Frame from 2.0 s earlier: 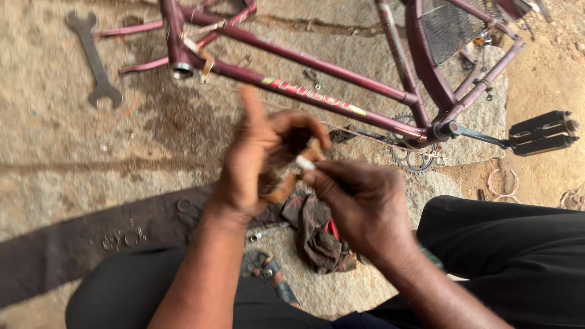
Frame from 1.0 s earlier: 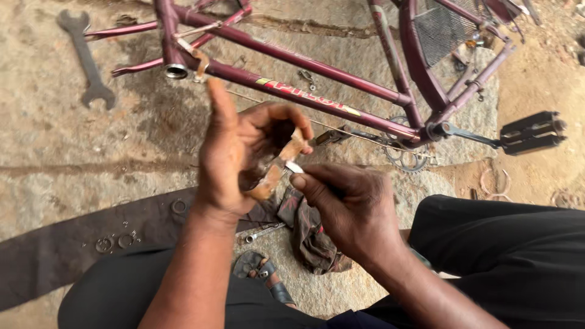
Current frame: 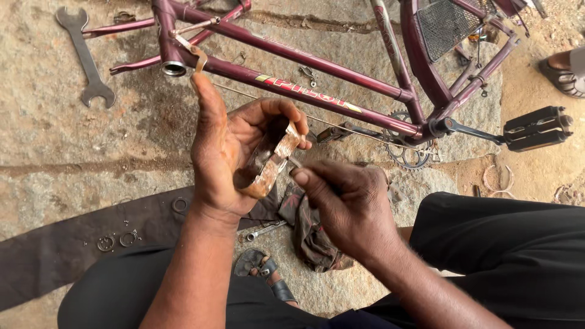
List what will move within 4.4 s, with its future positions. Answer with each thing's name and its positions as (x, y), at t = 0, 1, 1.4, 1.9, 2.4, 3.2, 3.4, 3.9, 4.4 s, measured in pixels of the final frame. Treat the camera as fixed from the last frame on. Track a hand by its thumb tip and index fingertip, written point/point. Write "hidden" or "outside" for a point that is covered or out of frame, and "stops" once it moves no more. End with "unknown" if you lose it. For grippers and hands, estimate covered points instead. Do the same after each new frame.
rusty chrome fork crown cover: (276, 163) (281, 169) (285, 161) (279, 169) (282, 164) (276, 152) (287, 157) (283, 164) (294, 161)
green-handled screwdriver: (297, 164) (289, 164) (296, 160) (292, 173) (396, 235) (397, 229) (395, 225) (394, 214) (401, 215)
left hand: (189, 83)/(294, 124) (246, 82)/(270, 132) (226, 99)/(261, 138) (229, 101)/(269, 133) (226, 99)/(267, 125) (220, 89)/(267, 115) (247, 93)/(285, 126) (240, 94)/(282, 123) (269, 93)/(302, 133)
right hand: (303, 170)/(301, 169) (298, 176)/(292, 170) (299, 176)/(296, 171) (299, 175)/(300, 176) (295, 184)/(303, 186) (297, 178)/(297, 153) (296, 173)/(297, 156) (300, 176)/(302, 165) (298, 174)/(302, 166)

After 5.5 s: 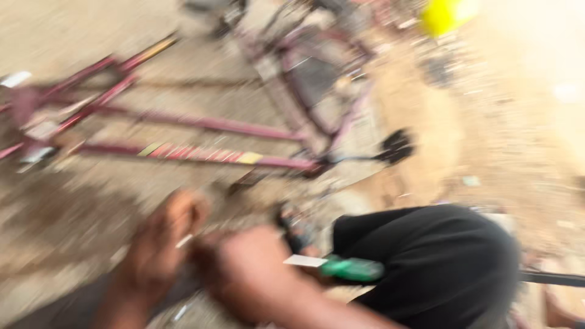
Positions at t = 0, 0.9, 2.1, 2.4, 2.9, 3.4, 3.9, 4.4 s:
rusty chrome fork crown cover: hidden hidden (187, 239) (188, 241) (151, 250) (191, 252) (212, 229) (182, 215)
green-handled screwdriver: (300, 261) (295, 258) (300, 258) (304, 257) (251, 249) (201, 241) (235, 228) (269, 276)
left hand: (174, 200)/(204, 207) (172, 206)/(206, 209) (118, 178)/(189, 191) (128, 168)/(195, 188) (16, 198)/(126, 183) (149, 174)/(201, 204) (148, 177)/(192, 187) (145, 175)/(182, 180)
right hand: (203, 265)/(201, 256) (187, 265)/(198, 259) (207, 266)/(213, 265) (208, 270)/(219, 272) (200, 267)/(210, 263) (199, 250)/(210, 261) (213, 234)/(216, 241) (254, 198)/(245, 200)

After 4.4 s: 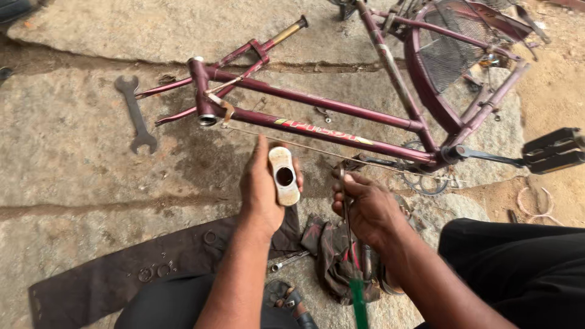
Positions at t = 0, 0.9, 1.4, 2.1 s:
rusty chrome fork crown cover: (284, 176) (297, 189) stops
green-handled screwdriver: (351, 249) (310, 186) (397, 236) (389, 233)
left hand: (260, 138)/(287, 146) (285, 150)/(304, 170) (284, 150)/(305, 168) (290, 150)/(307, 168)
right hand: (347, 173)/(337, 174) (318, 195)/(317, 190) (316, 193)/(316, 188) (309, 191)/(311, 188)

